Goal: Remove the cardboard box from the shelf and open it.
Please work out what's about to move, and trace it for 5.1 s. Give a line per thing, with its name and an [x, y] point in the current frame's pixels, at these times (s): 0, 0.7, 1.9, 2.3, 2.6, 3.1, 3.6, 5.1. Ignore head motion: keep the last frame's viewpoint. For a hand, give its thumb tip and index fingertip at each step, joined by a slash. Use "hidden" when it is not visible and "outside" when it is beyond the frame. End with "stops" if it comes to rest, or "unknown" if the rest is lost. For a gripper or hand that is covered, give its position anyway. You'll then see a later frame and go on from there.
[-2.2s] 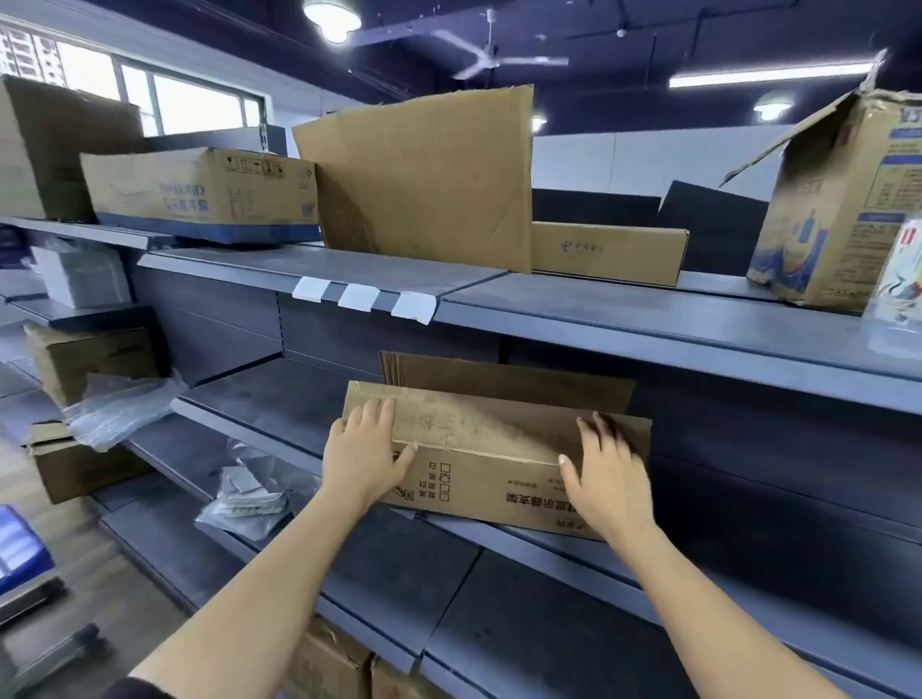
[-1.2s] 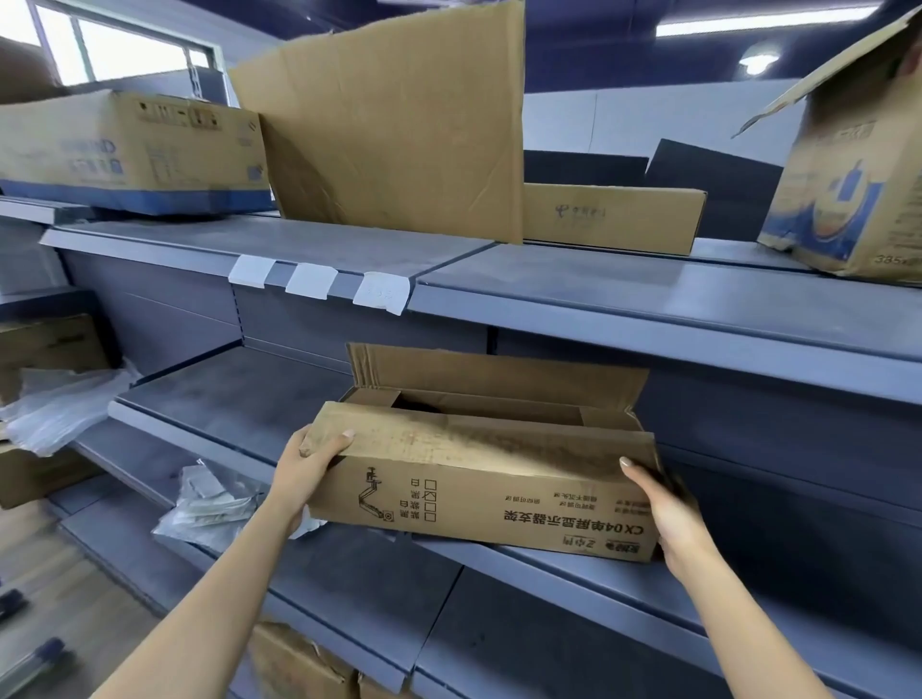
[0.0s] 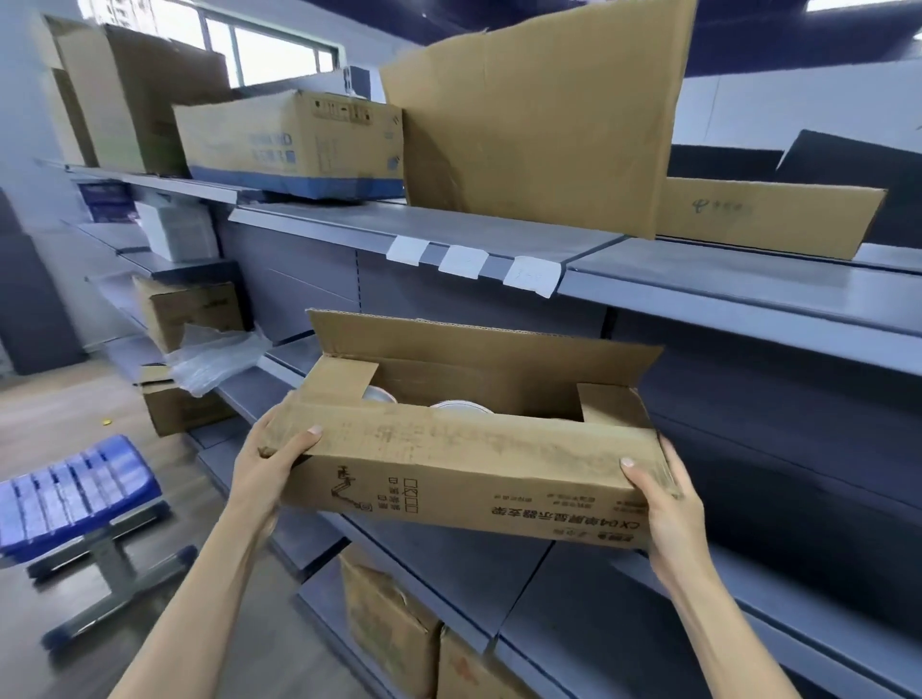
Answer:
long brown cardboard box: [473, 444] [298, 400] [124, 324] [101, 316] [117, 306] [166, 283] [190, 284] [234, 317]
left hand: [322, 424]/[296, 400] [131, 405]/[104, 396] outside outside [19, 302]/[5, 297] [88, 274]/[85, 271] [127, 270]/[129, 270] [208, 302]/[211, 298]
right hand: [624, 460]/[652, 427] [434, 393]/[457, 363] [227, 321]/[246, 303] [199, 317]/[222, 301] [204, 307]/[226, 295] [234, 288]/[250, 278] [248, 290]/[265, 282] [260, 336]/[272, 331]

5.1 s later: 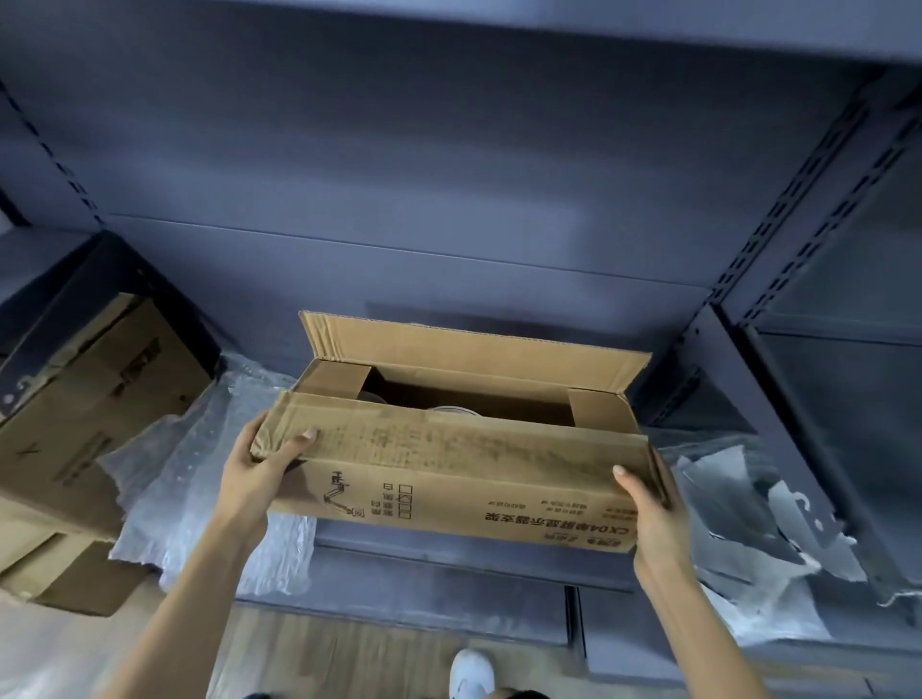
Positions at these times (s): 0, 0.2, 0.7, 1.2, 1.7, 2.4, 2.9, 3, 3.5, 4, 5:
long brown cardboard box: [464, 444] [462, 440] [455, 429] [455, 428] [460, 445] [470, 439] [470, 435] [473, 434] [472, 436] [467, 434] [473, 441]
left hand: [314, 429]/[292, 407] [329, 423]/[306, 405] [334, 404]/[309, 387] [308, 392]/[296, 376] [312, 430]/[304, 415] [333, 461]/[324, 441] [331, 461]/[320, 439] [332, 462]/[319, 439] [322, 468]/[311, 432] [335, 475]/[336, 434] [368, 519]/[380, 495]
right hand: [609, 469]/[630, 444] [619, 450]/[636, 429] [622, 427]/[631, 402] [578, 435]/[599, 411] [527, 478]/[573, 449] [521, 516]/[561, 482] [512, 523]/[557, 482] [512, 522]/[556, 482] [508, 522]/[554, 505] [437, 495]/[457, 458] [422, 553]/[440, 506]

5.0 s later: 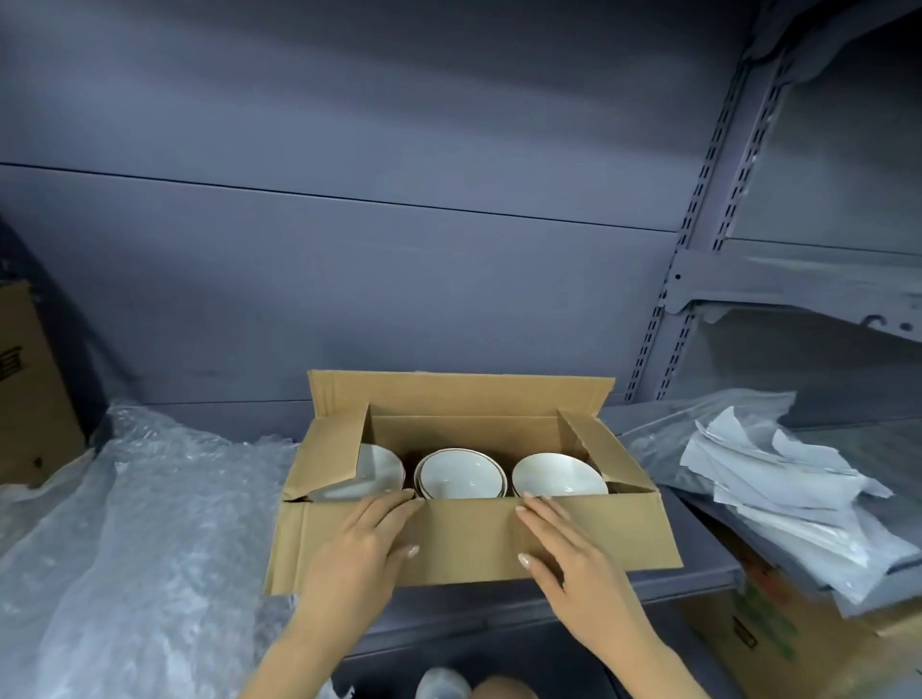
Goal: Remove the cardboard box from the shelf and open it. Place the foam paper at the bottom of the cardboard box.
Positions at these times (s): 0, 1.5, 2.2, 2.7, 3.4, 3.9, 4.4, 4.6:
long brown cardboard box: [473, 490] [424, 506] [442, 519] stops
white foam sheet: [811, 454] [811, 454] [808, 452] [804, 454] [813, 461] [797, 439] [703, 385] [623, 398]
left hand: [414, 546]/[425, 504] [375, 530]/[323, 485] [502, 432]/[494, 411] [558, 429]/[538, 417] [581, 440]/[581, 430] [583, 439]/[580, 436] [560, 436]/[561, 421] [540, 428]/[539, 414]
right hand: [520, 554]/[511, 499] [604, 497]/[643, 456] [789, 407]/[800, 416] [785, 439]/[822, 440] [769, 461]/[802, 465] [802, 439]/[797, 433] [715, 400]/[709, 391] [642, 411]/[635, 401]

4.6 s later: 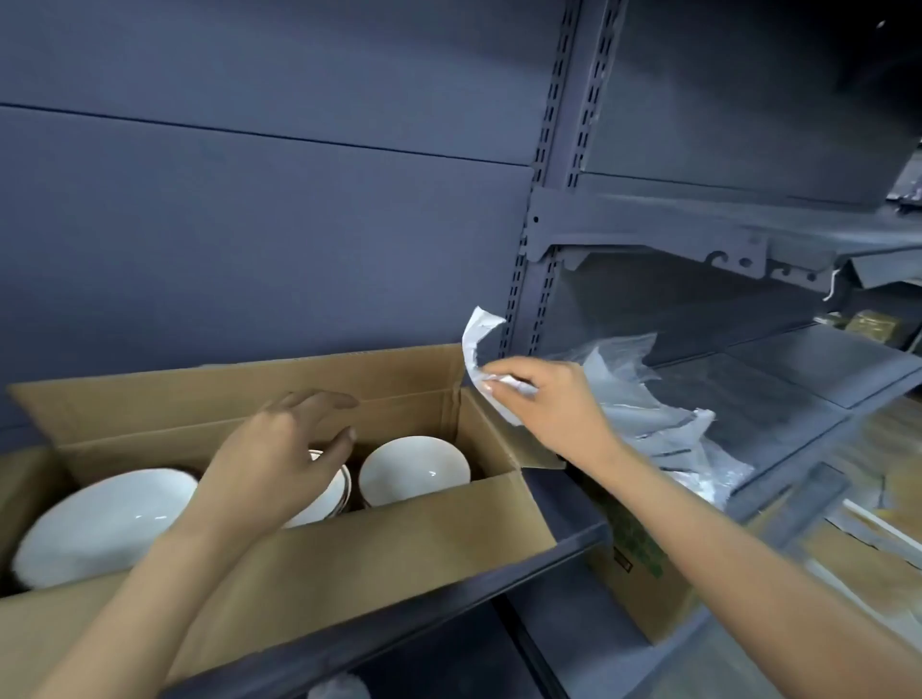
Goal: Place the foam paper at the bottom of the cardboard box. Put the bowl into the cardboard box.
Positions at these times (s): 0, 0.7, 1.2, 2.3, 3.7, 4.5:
white foam sheet: [486, 360] [120, 471] outside outside [55, 554] hidden
white bowl with red rim: [104, 526] [104, 526] [104, 526] [207, 401] [176, 500] [139, 521]
left hand: [355, 426]/[360, 404] [68, 481]/[64, 492] outside outside [25, 474]/[29, 462] outside/[3, 457]
right hand: [487, 382]/[481, 371] [126, 510]/[136, 504] [178, 477]/[201, 449] [235, 367]/[249, 370] [189, 463]/[209, 468] [84, 575]/[127, 456]

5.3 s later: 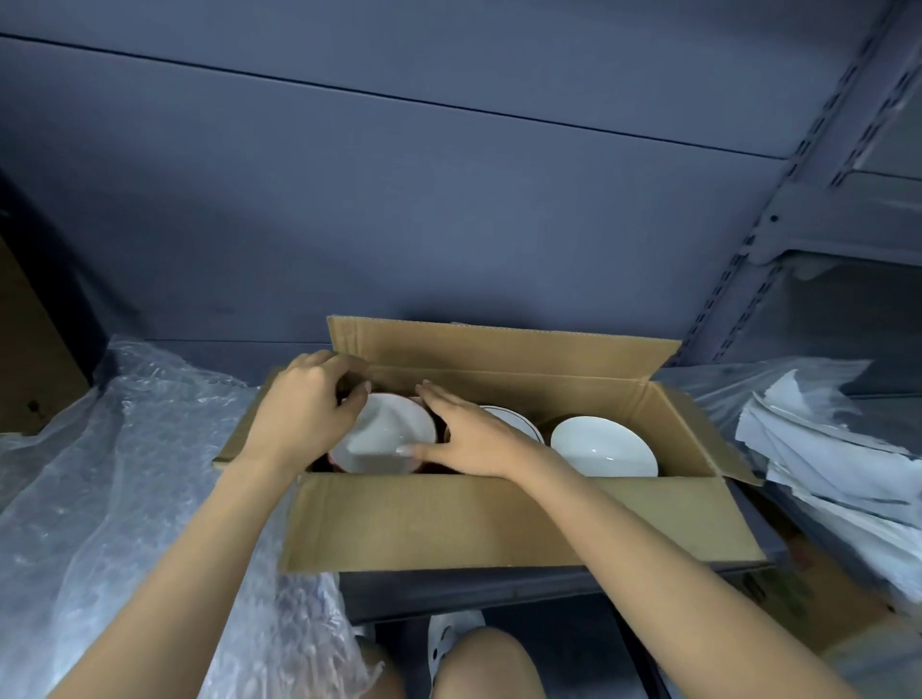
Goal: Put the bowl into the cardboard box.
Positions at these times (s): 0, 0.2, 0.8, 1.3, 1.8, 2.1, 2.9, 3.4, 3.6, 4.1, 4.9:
white foam sheet: hidden [875, 432] [875, 432] [853, 417] [812, 407] [832, 366] [513, 355] [415, 363] [393, 368] [389, 376] [421, 380]
white bowl with brown rim: [511, 425] [511, 425] [511, 425] [511, 425] [511, 425] [511, 425] [511, 425] [511, 425] [511, 425] [498, 444] [553, 391]
left hand: [359, 383]/[361, 374] [405, 383]/[408, 358] [596, 415]/[587, 387] [602, 401]/[575, 386] [606, 405]/[587, 389] [569, 411]/[577, 387] [500, 338]/[483, 365] [348, 355]/[330, 382] [330, 363]/[324, 376] [326, 369]/[317, 382] [353, 370]/[341, 387]
right hand: [398, 447]/[414, 380] [488, 418]/[498, 359] [801, 420]/[820, 379] [809, 439]/[841, 402] [845, 410]/[842, 406] [866, 395]/[864, 393] [528, 415]/[523, 410] [500, 423]/[503, 393] [520, 428]/[525, 401] [514, 424]/[513, 412] [580, 351]/[587, 361]

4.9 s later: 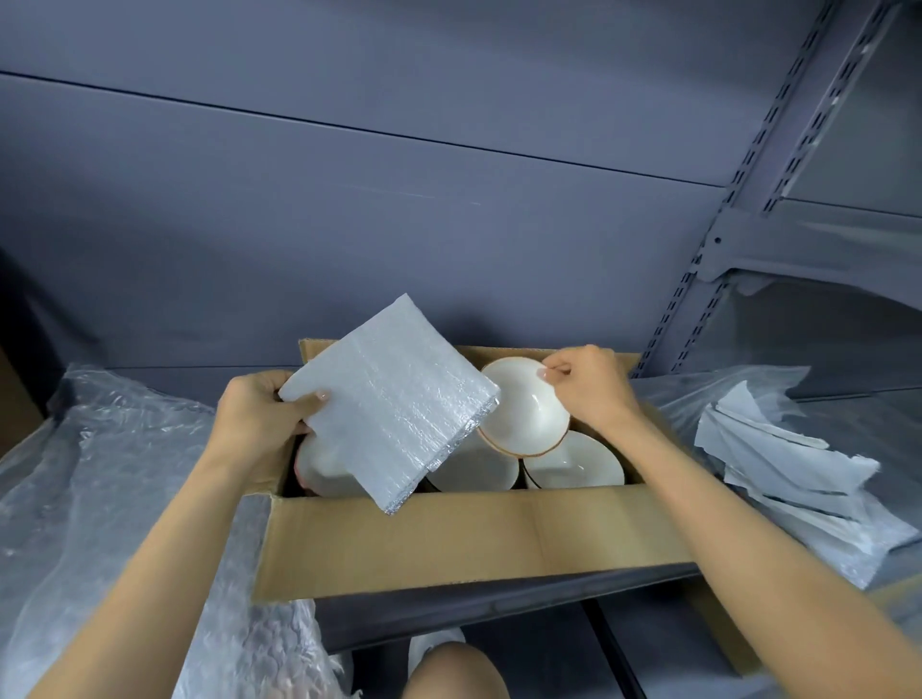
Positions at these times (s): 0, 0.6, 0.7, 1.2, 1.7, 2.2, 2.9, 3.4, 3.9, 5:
white foam sheet: [393, 401] [466, 422] [471, 428] [428, 457] [421, 455] [427, 429] stops
white bowl with brown rim: [521, 406] [591, 353] [569, 366] [483, 437] [475, 445] [472, 457] stops
left hand: [325, 394]/[313, 410] [410, 403]/[390, 419] [415, 407]/[394, 423] [411, 414]/[411, 419] [408, 400]/[414, 399] [358, 412]/[365, 400] [363, 415]/[371, 400] [447, 418]/[431, 394] [581, 426]/[566, 405] [598, 416]/[596, 416]
right hand: [545, 367]/[553, 376] [620, 327]/[619, 331] [595, 340]/[596, 346] [514, 416]/[540, 412] [509, 418]/[527, 419] [512, 430]/[522, 430] [466, 491]/[469, 414] [523, 436]/[530, 383] [760, 438]/[774, 407] [767, 433]/[763, 429]

